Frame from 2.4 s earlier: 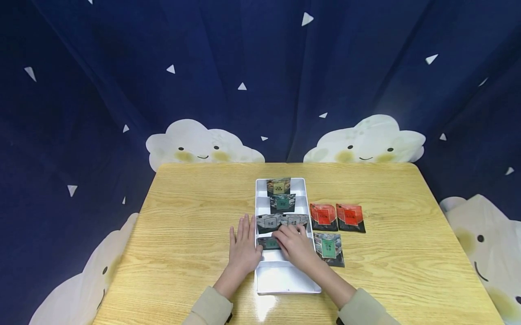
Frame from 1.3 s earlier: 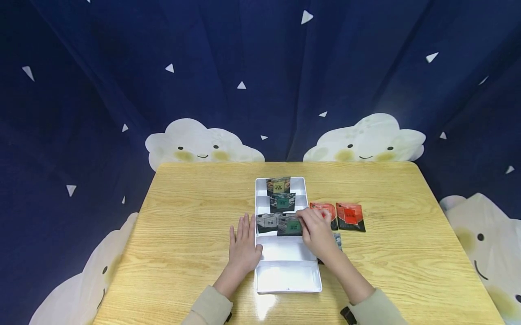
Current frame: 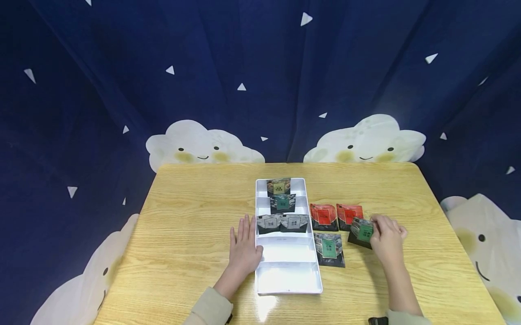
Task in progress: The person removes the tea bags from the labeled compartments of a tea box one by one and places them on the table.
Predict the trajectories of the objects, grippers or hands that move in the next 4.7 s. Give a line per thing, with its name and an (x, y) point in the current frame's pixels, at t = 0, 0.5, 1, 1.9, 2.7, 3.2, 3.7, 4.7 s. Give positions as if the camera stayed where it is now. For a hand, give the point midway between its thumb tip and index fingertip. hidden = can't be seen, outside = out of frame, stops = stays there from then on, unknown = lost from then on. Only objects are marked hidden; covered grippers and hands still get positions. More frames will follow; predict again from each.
green tea bag: (362, 233) (363, 246) (354, 250) (354, 249) (361, 252) stops
right hand: (375, 223) (371, 232) (361, 236) (365, 236) (332, 221) (312, 230) stops

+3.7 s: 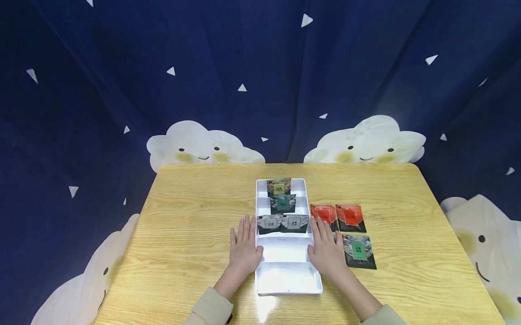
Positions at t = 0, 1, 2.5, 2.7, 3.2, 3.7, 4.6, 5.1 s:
gray-white tea bag: (270, 224) (270, 224) (274, 224) (274, 224) (275, 222) (276, 218) (251, 198) (239, 214)

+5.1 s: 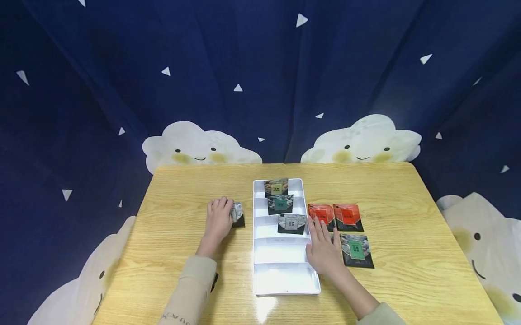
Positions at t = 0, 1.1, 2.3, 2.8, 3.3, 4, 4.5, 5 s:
gray-white tea bag: (236, 215) (244, 224) (238, 226) stops
left hand: (233, 207) (241, 214) (246, 203) (269, 200) (292, 213) (296, 219) (293, 221) (286, 216)

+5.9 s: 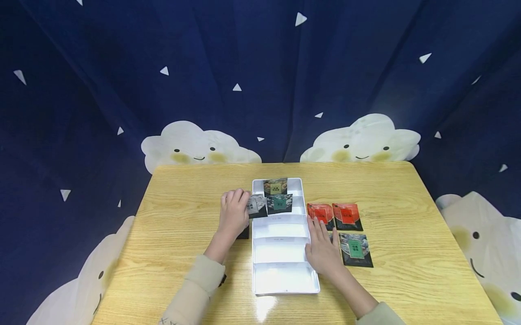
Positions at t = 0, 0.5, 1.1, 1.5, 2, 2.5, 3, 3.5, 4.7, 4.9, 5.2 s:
gray-white tea bag: (256, 206) (225, 211) (211, 223) (215, 225) (215, 227) (216, 228) (216, 227) (212, 228) stops
left hand: (248, 198) (219, 203) (208, 214) (210, 214) (212, 217) (212, 215) (212, 214) (228, 204) (284, 195) (286, 196) (288, 199)

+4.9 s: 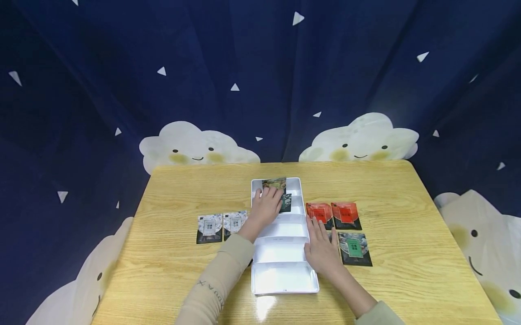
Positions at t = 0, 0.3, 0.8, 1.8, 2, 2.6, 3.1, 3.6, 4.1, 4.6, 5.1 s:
dark green tea bag: (285, 203) (287, 204) (287, 204) (271, 195) (264, 197) (235, 214) (238, 245) (241, 256) stops
left hand: (285, 195) (287, 198) (285, 201) (266, 194) (257, 195) (229, 213) (236, 237) (241, 243) stops

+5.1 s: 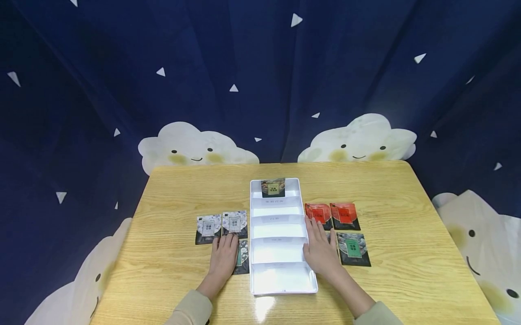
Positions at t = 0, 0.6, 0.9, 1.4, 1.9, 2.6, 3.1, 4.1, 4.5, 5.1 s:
yellow-olive tea bag: (273, 188) (273, 188) (273, 188) (273, 188) (280, 188) (281, 190) (280, 188) (251, 192) (233, 214) (212, 255)
left hand: (239, 241) (243, 212) (253, 194) (272, 183) (279, 183) (278, 186) (276, 186) (246, 190) (228, 210) (208, 241)

